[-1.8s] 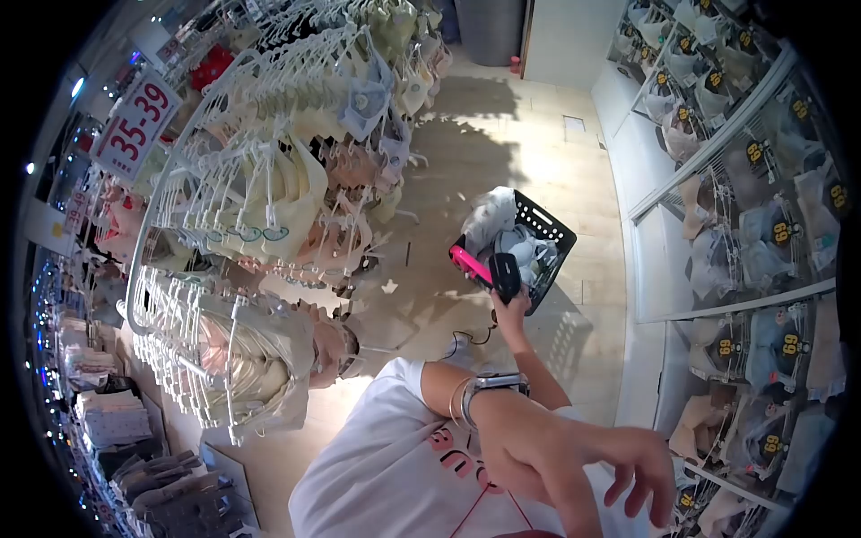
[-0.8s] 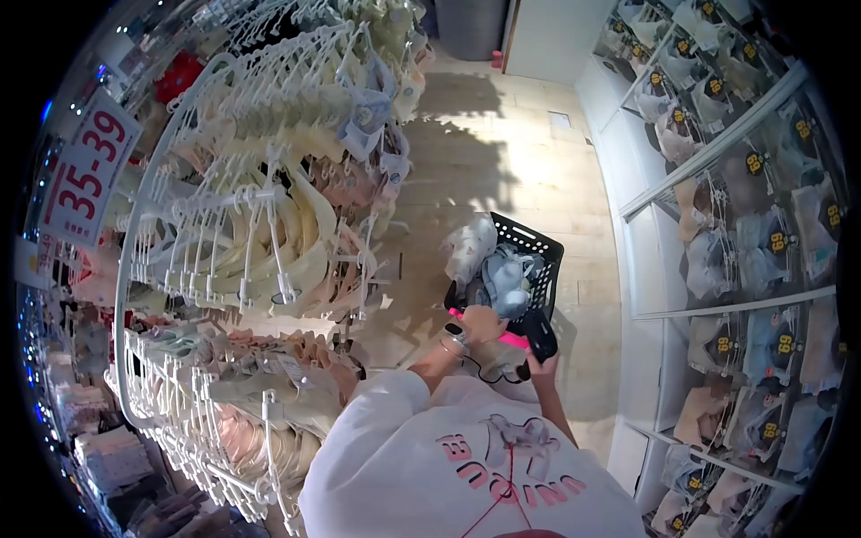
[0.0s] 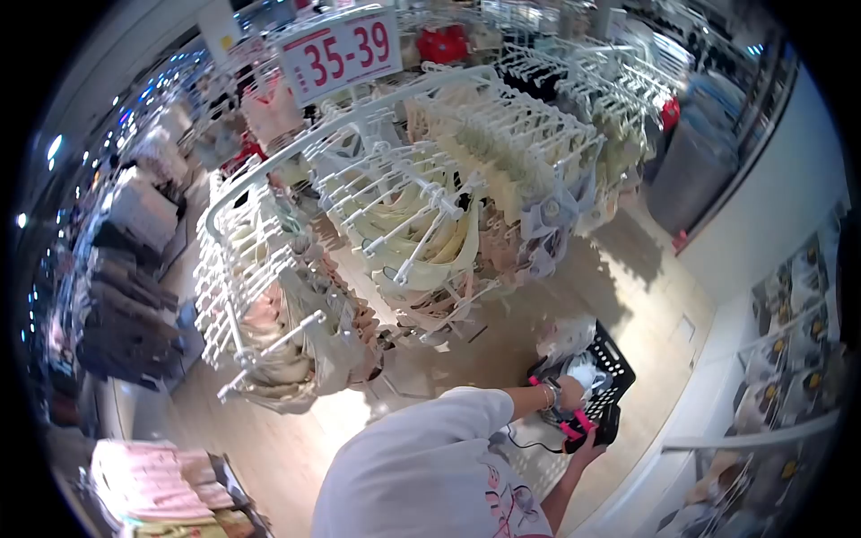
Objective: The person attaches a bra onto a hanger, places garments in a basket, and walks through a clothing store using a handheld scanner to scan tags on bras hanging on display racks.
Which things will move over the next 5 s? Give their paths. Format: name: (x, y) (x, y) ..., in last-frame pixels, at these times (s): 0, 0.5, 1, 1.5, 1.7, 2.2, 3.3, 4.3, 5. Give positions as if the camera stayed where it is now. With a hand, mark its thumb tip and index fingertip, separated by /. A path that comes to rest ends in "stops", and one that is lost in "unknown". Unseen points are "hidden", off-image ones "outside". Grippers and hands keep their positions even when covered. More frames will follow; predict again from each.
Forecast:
black shopping basket with pink handle: (589, 379) (611, 366) (632, 348) (643, 306) (645, 288) (656, 264) (675, 247) (672, 239) (662, 236)
black handheld barcode scanner: (607, 424) (629, 400) (644, 380) (665, 346) (671, 327) (678, 296) (679, 269) stops
left hand: (583, 402)/(568, 404) (605, 381)/(595, 379) (623, 363)/(612, 365) (644, 331)/(632, 334) (651, 313)/(640, 318) (661, 277)/(653, 283) (668, 253)/(665, 253) (669, 248)/(664, 250) (670, 252)/(660, 247)
right hand: (593, 427)/(596, 425) (621, 403)/(623, 403) (630, 387)/(636, 387) (656, 353)/(661, 350) (663, 335)/(666, 333) (668, 301)/(676, 302) (674, 276)/(686, 279) stops

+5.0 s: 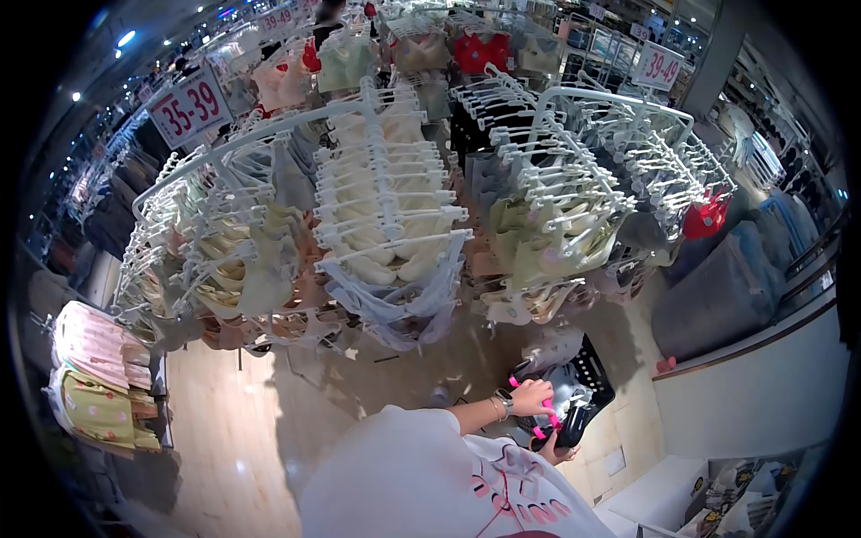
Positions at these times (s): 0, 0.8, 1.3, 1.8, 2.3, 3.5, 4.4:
black shopping basket with pink handle: (569, 385) (569, 372) (566, 371) (565, 366) (567, 368) (574, 380) (570, 394)
black handheld barcode scanner: (570, 428) (569, 401) (565, 399) (559, 391) (558, 389) (579, 415) (568, 430)
left hand: (551, 414)/(547, 400) (541, 382)/(537, 370) (534, 377)/(531, 364) (527, 367)/(524, 354) (527, 367)/(525, 354) (559, 397)/(552, 392) (551, 418)/(549, 405)
right hand: (552, 432)/(577, 442) (549, 406)/(575, 418) (545, 406)/(572, 417) (541, 397)/(569, 407) (539, 394)/(566, 405) (561, 419)/(574, 427) (552, 438)/(558, 441)

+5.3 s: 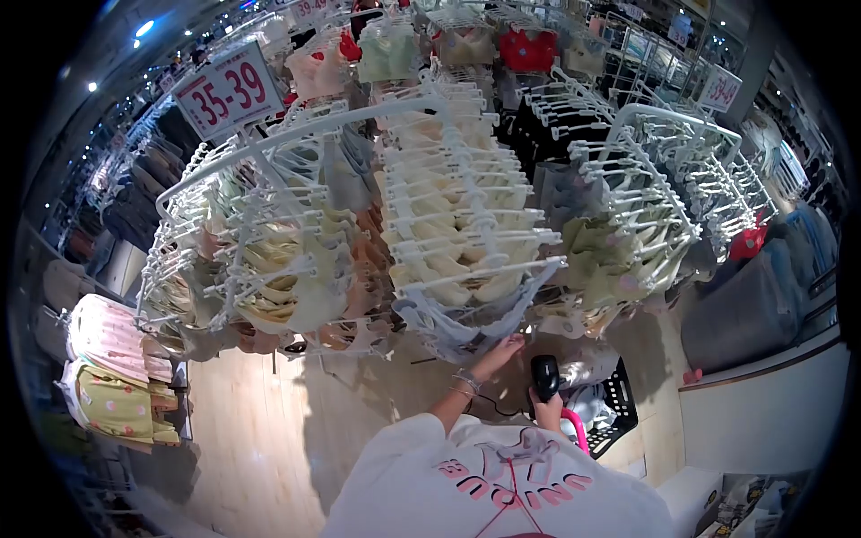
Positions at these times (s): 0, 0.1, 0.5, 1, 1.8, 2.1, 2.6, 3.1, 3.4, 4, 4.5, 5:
black handheld barcode scanner: (545, 375) (535, 370) (533, 347) (545, 329) (539, 376) (540, 383) (567, 391) (561, 398) (565, 393) (577, 384) (563, 384) (565, 390)
light blue bra with tag: (471, 330) (471, 330) (476, 318) (492, 314) (498, 317) (493, 320) (492, 323) (492, 326) (493, 330) (494, 329) (488, 327) (487, 329)
left hand: (519, 343)/(525, 339) (509, 336)/(515, 333) (502, 331)/(510, 321) (496, 339)/(506, 326) (488, 339)/(503, 331) (493, 347)/(506, 338) (515, 353)/(515, 348) (510, 354)/(508, 350) (520, 357)/(522, 350) (517, 353)/(521, 348) (521, 351)/(526, 344) (520, 350)/(521, 348)
right hand: (532, 391)/(540, 384) (522, 385)/(528, 379) (518, 362)/(521, 363) (529, 338)/(530, 340) (523, 388)/(529, 388) (527, 396)/(530, 396) (553, 406)/(559, 402) (554, 417)/(559, 412) (556, 409)/(560, 407) (569, 402)/(570, 394) (558, 406)/(564, 396) (562, 413)/(567, 398)

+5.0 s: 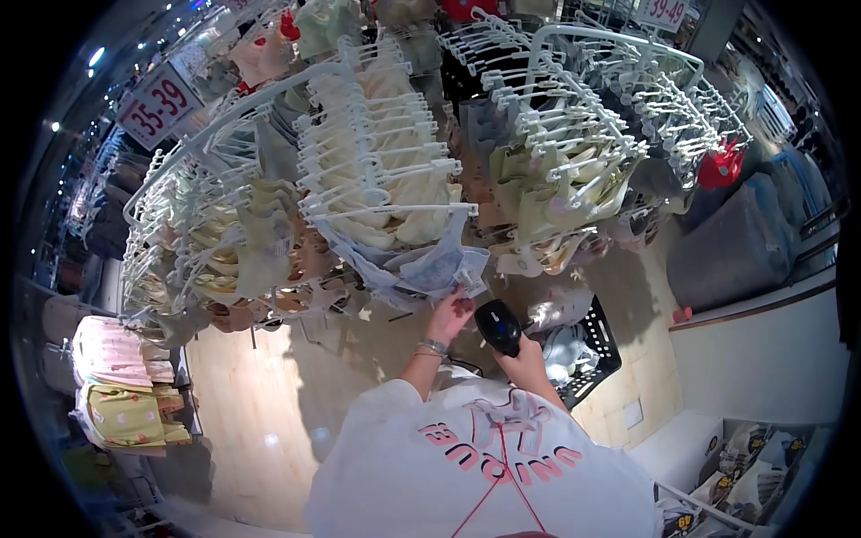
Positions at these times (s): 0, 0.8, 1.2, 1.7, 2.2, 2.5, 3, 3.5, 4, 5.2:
black shopping basket with pink handle: (574, 350) (574, 350) (574, 350) (578, 348) (576, 352) (561, 358) (528, 364) (527, 374) stops
black handheld barcode scanner: (499, 327) (490, 348) (518, 369) (549, 384) (535, 418) (512, 436) (492, 477) (480, 482) (469, 470) (465, 465)
light blue bra with tag: (414, 270) (395, 261) stops
left hand: (459, 290)/(460, 288) (472, 329)/(475, 326) (498, 343)/(500, 344) (536, 395)/(542, 387) (549, 383)/(543, 381) (528, 401)/(522, 398) (490, 456)/(484, 450) (487, 458)/(474, 454) (487, 431)/(474, 432) (362, 470)/(376, 456)
right hand: (498, 352)/(504, 336) (491, 371)/(500, 356) (511, 391)/(521, 371) (535, 403)/(551, 388) (529, 439)/(548, 414) (514, 456)/(522, 439) (495, 491)/(501, 474) (483, 499)/(488, 480) (473, 487)/(478, 466) (469, 480)/(473, 464)

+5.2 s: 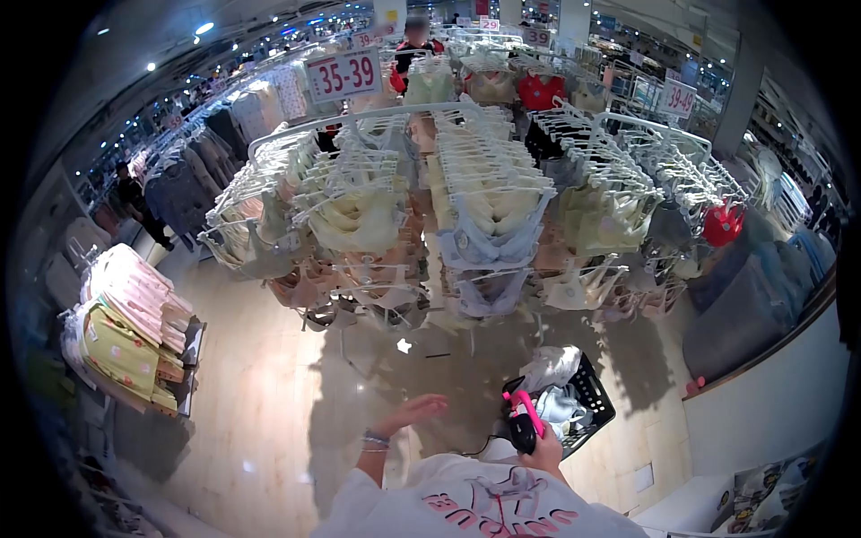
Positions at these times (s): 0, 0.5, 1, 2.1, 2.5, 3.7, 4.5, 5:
black shopping basket with pink handle: (564, 403) (568, 403) (563, 406) (592, 374) (612, 361) (610, 323) (594, 320) (585, 331)
black handheld barcode scanner: (522, 432) (533, 421) (539, 415) (542, 411) (549, 403) (559, 365) (548, 347) (539, 366)
left hand: (435, 405)/(446, 401) (457, 481)/(470, 480) outside (556, 386)/(557, 383) (573, 382)/(558, 383) (580, 347)/(575, 350) (573, 336)/(569, 339) (569, 350)/(565, 353)
right hand: (523, 449)/(531, 430) (532, 438)/(542, 418) (537, 433)/(549, 414) (542, 429)/(553, 413) (552, 423)/(559, 407) (572, 368)/(578, 364) (548, 364)/(557, 351) (547, 367)/(558, 372)

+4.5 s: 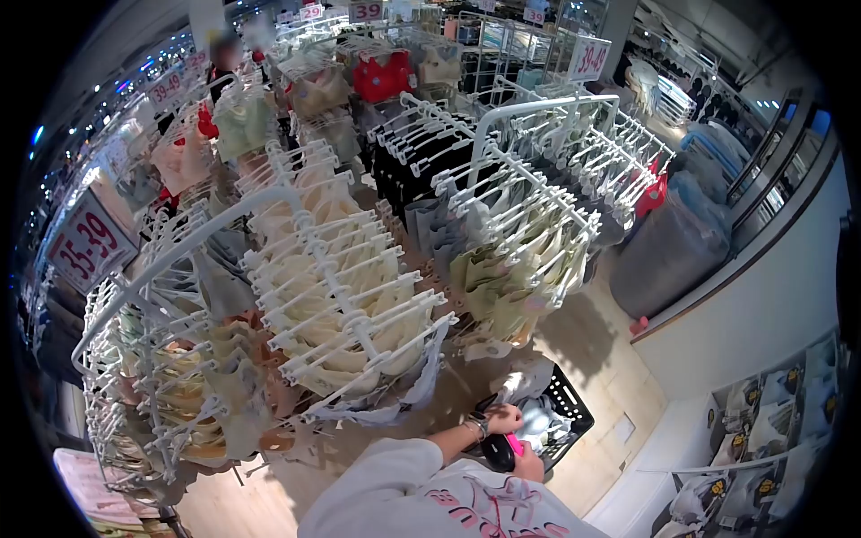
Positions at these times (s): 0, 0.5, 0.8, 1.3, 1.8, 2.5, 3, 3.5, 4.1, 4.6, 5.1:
black shopping basket with pink handle: (543, 418) (537, 430) (533, 433) (531, 435) (530, 430) (529, 417) (547, 408) (558, 404) (567, 413) (588, 425) (593, 434)
black handheld barcode scanner: (498, 452) (495, 468) (492, 476) (492, 477) (496, 477) (503, 469) (521, 460) (529, 451) (536, 454) (539, 459) (540, 461)
light blue bra with tag: (393, 399) (393, 399) (393, 399) (393, 399) (393, 399) (393, 399) (393, 399) (393, 399) (387, 391) (419, 397) (416, 413)
left hand: (520, 423)/(516, 422) (522, 443)/(518, 442) (519, 453)/(512, 451) (515, 458)/(507, 455) (517, 459)/(505, 457) (526, 448)/(514, 446) (543, 438)/(532, 436) (529, 404)/(530, 404) (409, 396)/(411, 388) (428, 417)/(433, 412) (429, 429)/(434, 421)
right hand: (505, 471)/(510, 452) (505, 469)/(517, 464) (501, 478)/(513, 472) (501, 479)/(512, 473) (510, 478)/(517, 473) (517, 469)/(524, 465) (535, 460)/(542, 454) (545, 454)/(548, 444) (544, 468)/(547, 455) stops

